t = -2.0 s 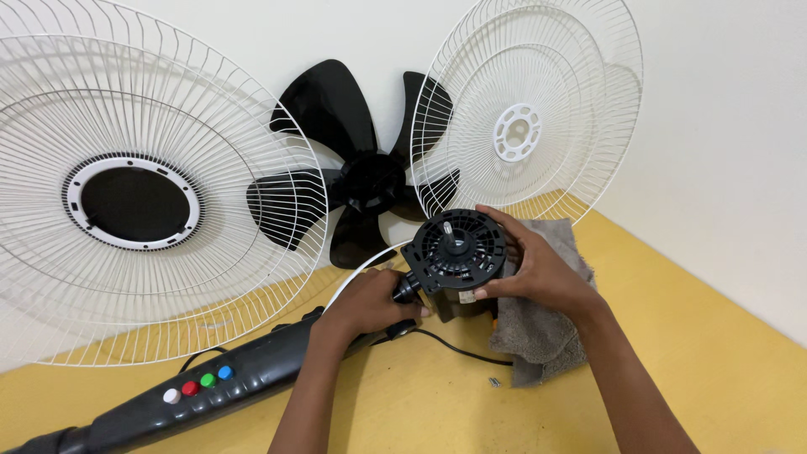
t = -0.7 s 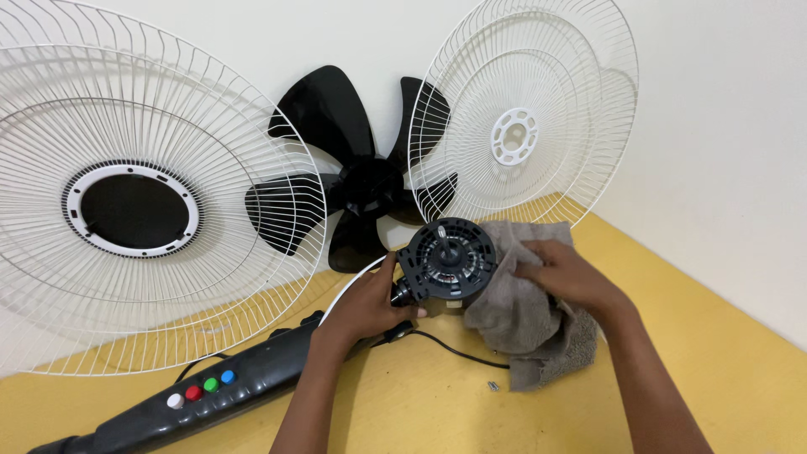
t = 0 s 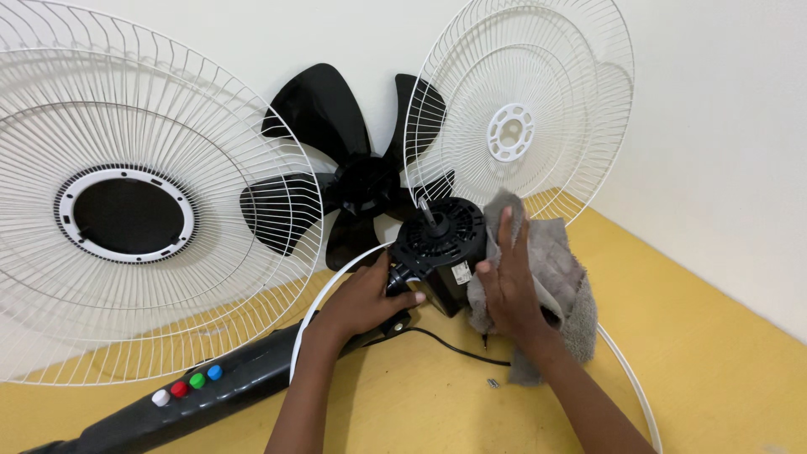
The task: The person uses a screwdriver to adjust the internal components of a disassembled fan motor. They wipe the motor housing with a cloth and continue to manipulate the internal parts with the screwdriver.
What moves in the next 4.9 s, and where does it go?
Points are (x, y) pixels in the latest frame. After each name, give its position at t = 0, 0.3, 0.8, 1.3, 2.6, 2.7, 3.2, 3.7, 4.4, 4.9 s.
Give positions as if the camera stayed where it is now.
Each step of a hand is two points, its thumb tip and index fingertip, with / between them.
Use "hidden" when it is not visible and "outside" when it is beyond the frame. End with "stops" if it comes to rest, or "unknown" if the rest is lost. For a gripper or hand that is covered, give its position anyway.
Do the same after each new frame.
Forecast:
black fan motor on its stand: (439, 250) (438, 247) (451, 251) (465, 281) (473, 306) (472, 303) (473, 301) (457, 302) (449, 294) (445, 280)
grey cloth: (545, 284) (540, 286) (542, 302) (540, 312) (541, 278) (536, 285) (532, 284) (510, 271) (537, 280) (522, 299)
left hand: (424, 300)/(397, 251) (427, 297)/(402, 247) (427, 306)/(397, 241) (425, 318)/(416, 259) (417, 322)/(419, 286) (410, 311)/(417, 281) (408, 303)/(416, 277) (417, 317)/(412, 280) (407, 322)/(410, 267) (408, 319)/(405, 266)
right hand: (478, 261)/(508, 210) (446, 295)/(464, 252) (499, 222)/(479, 224) (495, 223)/(480, 244) (442, 244)/(455, 245) (444, 238)/(450, 251) (458, 239)/(456, 249) (494, 277)/(465, 261) (465, 277)/(441, 266) (472, 264)/(461, 252)

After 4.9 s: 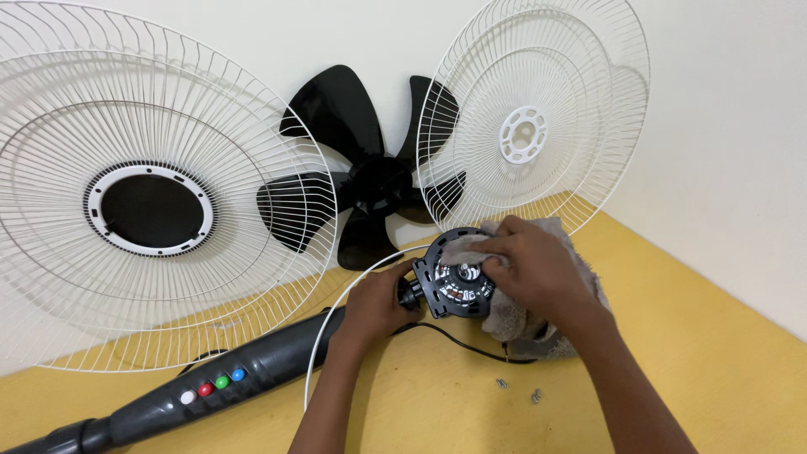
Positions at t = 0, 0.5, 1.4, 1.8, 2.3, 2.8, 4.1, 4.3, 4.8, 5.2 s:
black fan motor on its stand: (456, 277) (452, 271) (457, 257) (456, 257) (455, 258) (454, 254) (450, 279) (449, 276) (451, 273) (452, 267)
grey cloth: (536, 296) (529, 288) (537, 291) (541, 283) (536, 288) (539, 282) (551, 290) (551, 291) (533, 307) (531, 303)
right hand: (485, 261)/(474, 249) (498, 286)/(484, 264) (448, 297)/(426, 260) (454, 295)/(444, 279) (456, 320)/(433, 289) (471, 320)/(429, 284) (478, 267)/(449, 263) (473, 262)/(444, 258) (480, 258)/(465, 242) (486, 243)/(499, 221)

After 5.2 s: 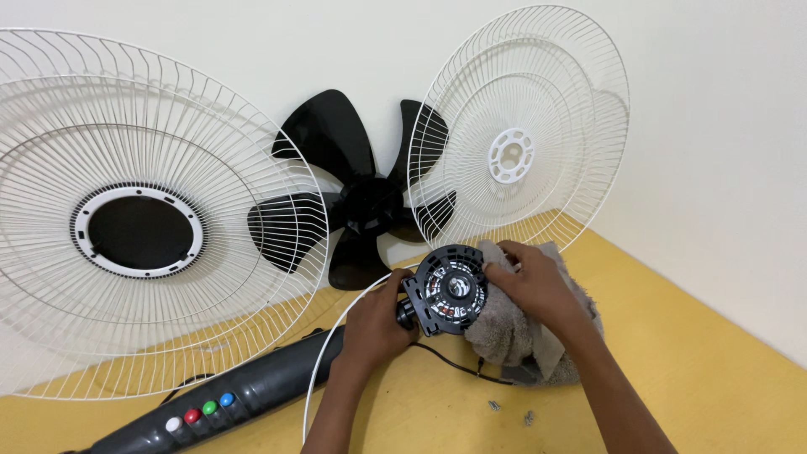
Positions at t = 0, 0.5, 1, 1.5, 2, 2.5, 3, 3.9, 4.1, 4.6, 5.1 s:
black fan motor on its stand: (450, 290) (445, 292) (447, 290) (444, 282) (446, 283) (452, 277) (448, 276) (444, 287) (446, 284) (456, 272) (456, 274)
grey cloth: (530, 325) (525, 335) (540, 311) (522, 327) (538, 308) (538, 304) (535, 303) (526, 331) (538, 305) (528, 313) (527, 313)
left hand: (416, 327)/(412, 274) (424, 335)/(411, 268) (418, 331)/(409, 280) (416, 326)/(396, 271) (416, 325)/(397, 275) (388, 340)/(394, 311) (364, 316)/(359, 277) (426, 334)/(400, 288) (423, 333)/(399, 290) (419, 330)/(398, 300) (420, 331)/(397, 322)
right hand: (483, 265)/(496, 243) (485, 273)/(485, 254) (488, 296)/(480, 285) (489, 279)/(492, 276) (494, 304)/(489, 302) (454, 329)/(442, 309) (451, 322)/(446, 310) (479, 325)/(477, 287) (486, 320)/(481, 308) (416, 323)/(410, 282) (432, 333)/(415, 307)

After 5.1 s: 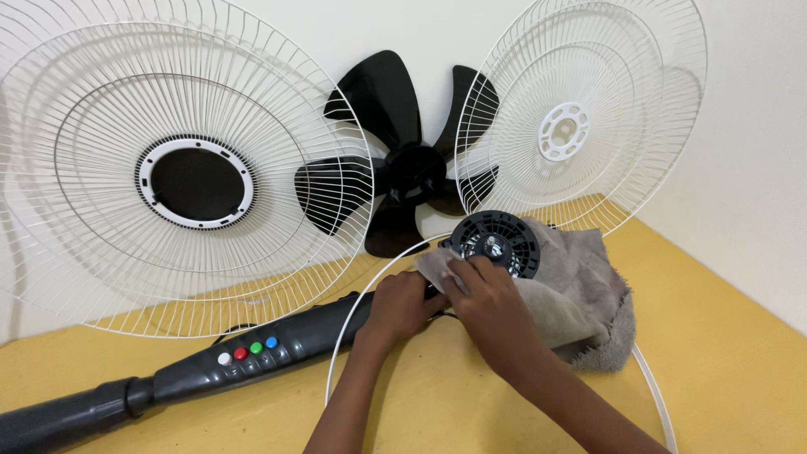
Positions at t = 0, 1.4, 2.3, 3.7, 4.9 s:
black fan motor on its stand: (493, 248) (483, 257) (498, 253) (489, 232) (501, 232)
grey cloth: (567, 293) (562, 302) (597, 292) (574, 291) (553, 304)
left hand: (450, 302)/(428, 291) (477, 307)/(437, 248) (483, 304)/(442, 254) (473, 285)/(439, 241) (479, 285)/(444, 232)
right hand: (466, 303)/(450, 276) (514, 214)/(501, 200) (557, 216)/(513, 234) (484, 298)/(496, 308) (561, 226)/(541, 226)

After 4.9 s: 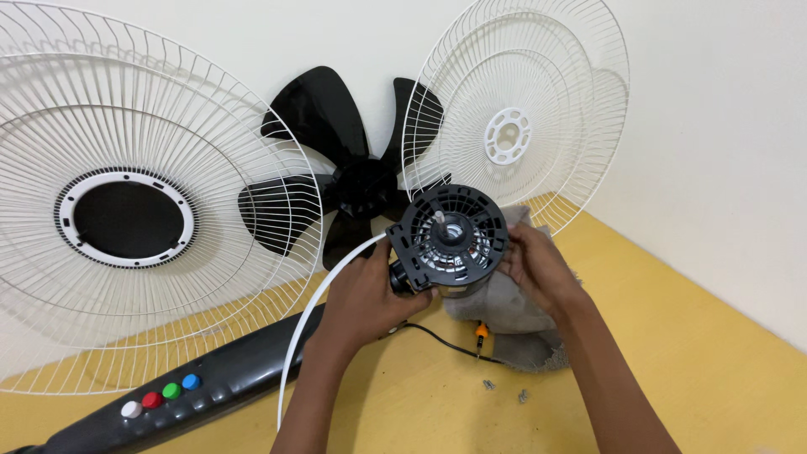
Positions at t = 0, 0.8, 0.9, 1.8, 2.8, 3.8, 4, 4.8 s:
black fan motor on its stand: (450, 240) (461, 275) (459, 276) (455, 281) (443, 263) (458, 295) stops
grey cloth: (511, 306) (531, 301) (529, 292) (531, 302) (536, 238) (545, 265) (552, 267) (423, 236)
left hand: (433, 296)/(395, 244) (430, 329)/(404, 245) (432, 332)/(406, 250) (426, 327)/(399, 255) (418, 318)/(394, 257) (420, 306)/(386, 231) (431, 238)/(426, 217) (383, 271)/(380, 257)
right hand: (511, 228)/(492, 229) (519, 162)/(459, 219) (462, 159)/(450, 227) (395, 252)/(431, 252) (592, 138)/(578, 177) (417, 251)/(428, 249) (424, 240)/(431, 236) (423, 220)/(432, 225)

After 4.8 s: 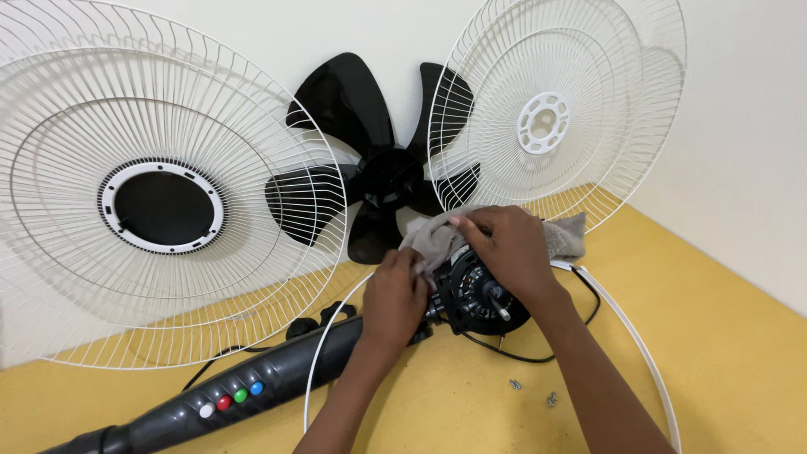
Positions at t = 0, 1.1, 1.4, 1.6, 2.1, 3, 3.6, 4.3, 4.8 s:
black fan motor on its stand: (482, 294) (482, 294) (482, 294) (482, 294) (488, 299) (483, 301) (487, 300) (482, 288) (474, 269)
grey cloth: (454, 237) (445, 255) (440, 247) (454, 243) (458, 239) (470, 234) (479, 239) (562, 284) (598, 292)
left hand: (414, 270)/(411, 256) (438, 315)/(426, 307) (434, 276)/(423, 263) (437, 226)/(433, 220) (476, 323)/(434, 225) (459, 327)/(416, 241) (457, 335)/(423, 260) (464, 337)/(427, 266) (460, 319)/(412, 240)
right hand: (455, 222)/(463, 225) (456, 215)/(475, 234) (459, 213)/(476, 232) (458, 218)/(477, 210) (476, 229)/(467, 228) (469, 238)/(495, 237) (479, 252)/(488, 240) (536, 267)/(530, 249) (562, 236)/(564, 191)

